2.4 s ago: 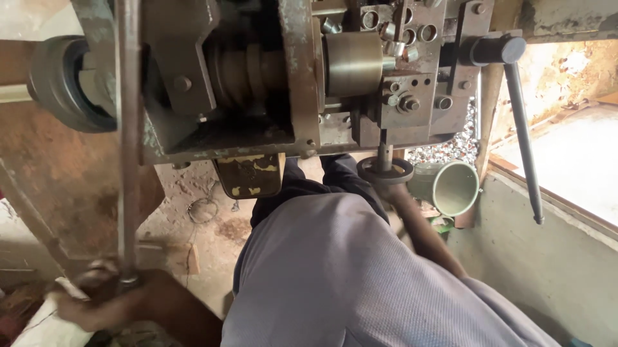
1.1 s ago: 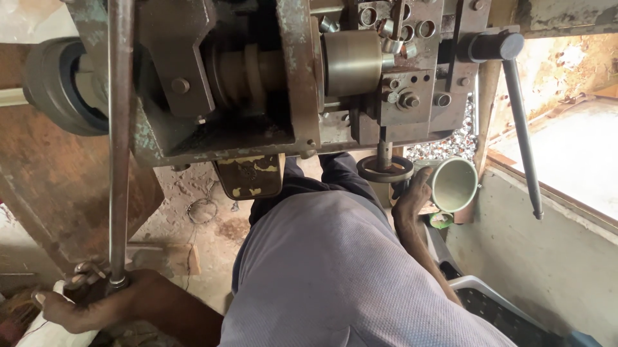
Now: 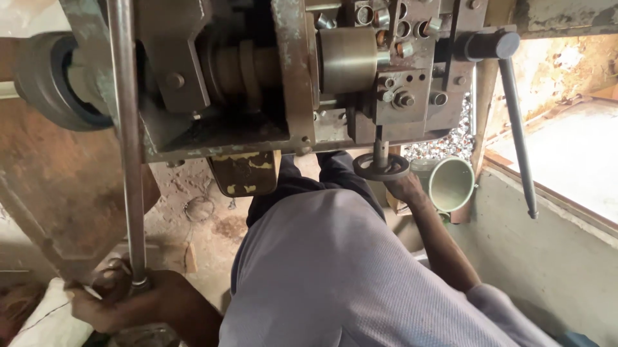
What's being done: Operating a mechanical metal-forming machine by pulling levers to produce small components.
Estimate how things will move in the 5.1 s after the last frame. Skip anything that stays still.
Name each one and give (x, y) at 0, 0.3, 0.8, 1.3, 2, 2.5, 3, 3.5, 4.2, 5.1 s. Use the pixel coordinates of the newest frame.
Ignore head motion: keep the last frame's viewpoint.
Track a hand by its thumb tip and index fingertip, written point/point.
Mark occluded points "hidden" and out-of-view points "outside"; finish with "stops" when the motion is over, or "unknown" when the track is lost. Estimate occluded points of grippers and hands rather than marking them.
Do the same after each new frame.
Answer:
long steel lever: (127, 125) (116, 133) (121, 135) (117, 135) (119, 134) (138, 137) (130, 138) (139, 135) (141, 139) (125, 135)
left hand: (120, 267)/(69, 296) (73, 284)/(34, 298) (52, 309)/(41, 287) (76, 283)/(46, 297) (57, 303)/(47, 287) (106, 272)/(64, 305) (83, 269)/(45, 295) (50, 289)/(77, 275) (80, 269)/(47, 289) (91, 271)/(35, 302)
right hand: (374, 172)/(367, 169) (380, 185)/(376, 182) (405, 174)/(385, 183) (428, 173)/(400, 186) (393, 174)/(386, 177) (370, 174)/(363, 168) (368, 175)/(369, 164) (424, 167)/(397, 175) (372, 170)/(373, 169) (362, 176)/(360, 173)

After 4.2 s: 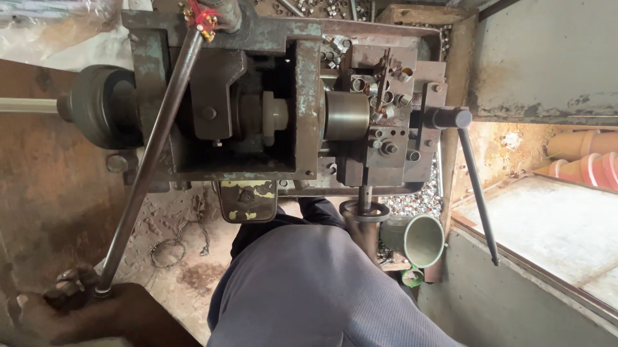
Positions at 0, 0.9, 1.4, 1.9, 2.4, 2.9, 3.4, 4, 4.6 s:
long steel lever: (152, 159) (145, 151) (145, 156) (136, 157) (140, 156) (140, 155) (139, 154) stops
left hand: (62, 281)/(28, 296) (82, 278)/(29, 299) (54, 284)/(14, 308) (62, 284)/(14, 311) (59, 283)/(18, 309) (69, 277)/(20, 302) (65, 278)/(8, 308) (61, 283)/(10, 311) (56, 282)/(10, 310)
right hand: (351, 211)/(351, 211) (341, 217)/(339, 215) (350, 220)/(353, 211) (400, 210)/(373, 212) (377, 211)/(367, 220) (362, 222)/(354, 221) (341, 219)/(340, 215) (379, 212)/(364, 218) (402, 208)/(376, 223)

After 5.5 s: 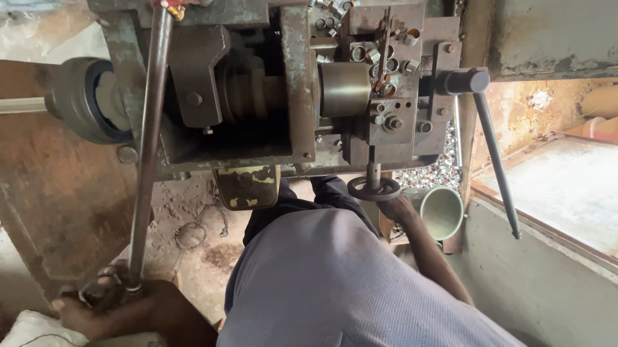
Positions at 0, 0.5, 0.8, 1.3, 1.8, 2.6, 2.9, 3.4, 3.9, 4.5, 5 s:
left hand: (106, 267)/(60, 303) (76, 281)/(36, 303) (86, 272)/(42, 305) (83, 275)/(40, 306) (88, 270)/(44, 302) (111, 270)/(68, 298) (84, 265)/(33, 303) (90, 270)/(40, 302) (92, 266)/(40, 303) (84, 270)/(41, 296) (106, 277)/(68, 301)
right hand: (365, 195)/(357, 188) (383, 197)/(378, 187) (370, 201)/(365, 198) (415, 192)/(388, 203) (390, 191)/(375, 202) (366, 193)/(357, 186) (380, 203)/(381, 197) (407, 190)/(386, 200) (420, 189)/(398, 206) (371, 191)/(367, 191) (367, 193)/(360, 187)

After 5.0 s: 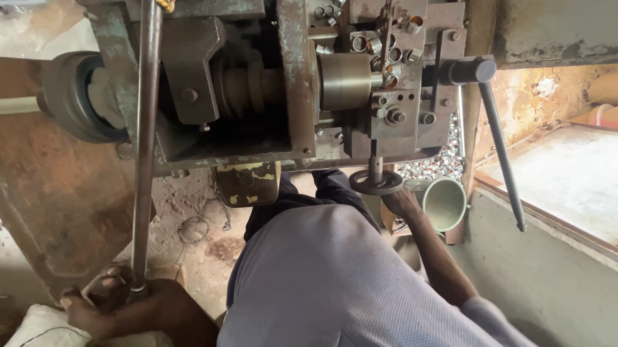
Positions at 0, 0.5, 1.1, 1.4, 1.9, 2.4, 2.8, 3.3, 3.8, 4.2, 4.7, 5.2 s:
long steel lever: (146, 143) (134, 142) (134, 144) (132, 143) (133, 142) (145, 146) (135, 145) (140, 145) (137, 143) stops
left hand: (104, 277)/(66, 301) (76, 277)/(33, 301) (83, 274)/(39, 304) (85, 276)/(37, 301) (82, 275)/(40, 301) (96, 268)/(56, 310) (81, 272)/(33, 302) (88, 272)/(41, 306) (88, 270)/(42, 304) (89, 273)/(42, 305) (88, 269)/(46, 305) (86, 271)/(32, 309)
right hand: (369, 186)/(362, 181) (370, 187)/(371, 179) (417, 184)/(390, 197) (419, 184)/(392, 195) (353, 186)/(356, 184) (361, 190)/(359, 181) (372, 202)/(370, 194) (400, 187)/(383, 192) (429, 187)/(399, 196) (398, 182)/(385, 193) (377, 197)/(372, 193) (360, 197)/(359, 195)

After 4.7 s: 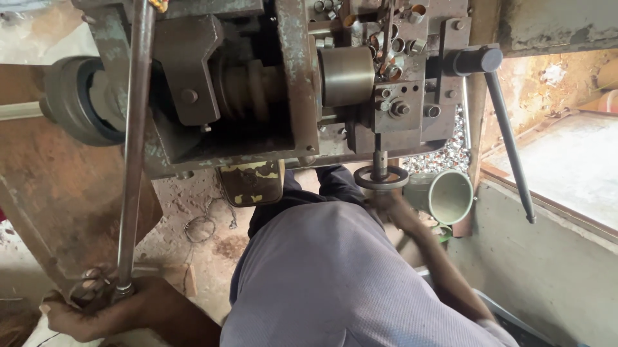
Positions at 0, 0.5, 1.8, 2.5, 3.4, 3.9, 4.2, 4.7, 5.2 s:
left hand: (91, 271)/(50, 307) (89, 272)/(36, 311) (109, 267)/(47, 308) (99, 273)/(59, 305) (98, 272)/(43, 306) (92, 271)/(42, 303) (87, 276)/(44, 306) (91, 268)/(43, 303) (90, 277)/(32, 309)
right hand: (380, 193)/(375, 190) (363, 194)/(361, 192) (418, 180)/(392, 188) (363, 185)/(360, 174) (398, 182)/(380, 188) (428, 180)/(400, 190) (400, 176)/(383, 180) (381, 196)/(371, 194) (355, 193)/(359, 186)

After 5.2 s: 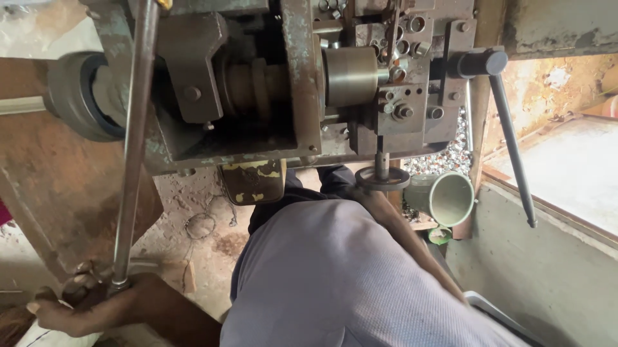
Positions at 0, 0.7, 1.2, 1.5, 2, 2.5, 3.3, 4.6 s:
long steel lever: (134, 140) (139, 142) (140, 141) (142, 141) (136, 143) (140, 138) (139, 143) (147, 139)
left hand: (92, 273)/(34, 305) (88, 291)/(54, 295) (95, 274)/(49, 302) (104, 269)/(52, 305) (96, 265)/(52, 306) (97, 269)/(41, 303) (90, 269)/(45, 307) (108, 273)/(76, 299)
right hand: (357, 192)/(361, 185) (421, 179)/(396, 186) (435, 182)/(408, 196) (396, 178)/(386, 191) (378, 196)/(367, 193) (369, 194)/(368, 187) (424, 182)/(396, 191) (377, 181)/(370, 175)

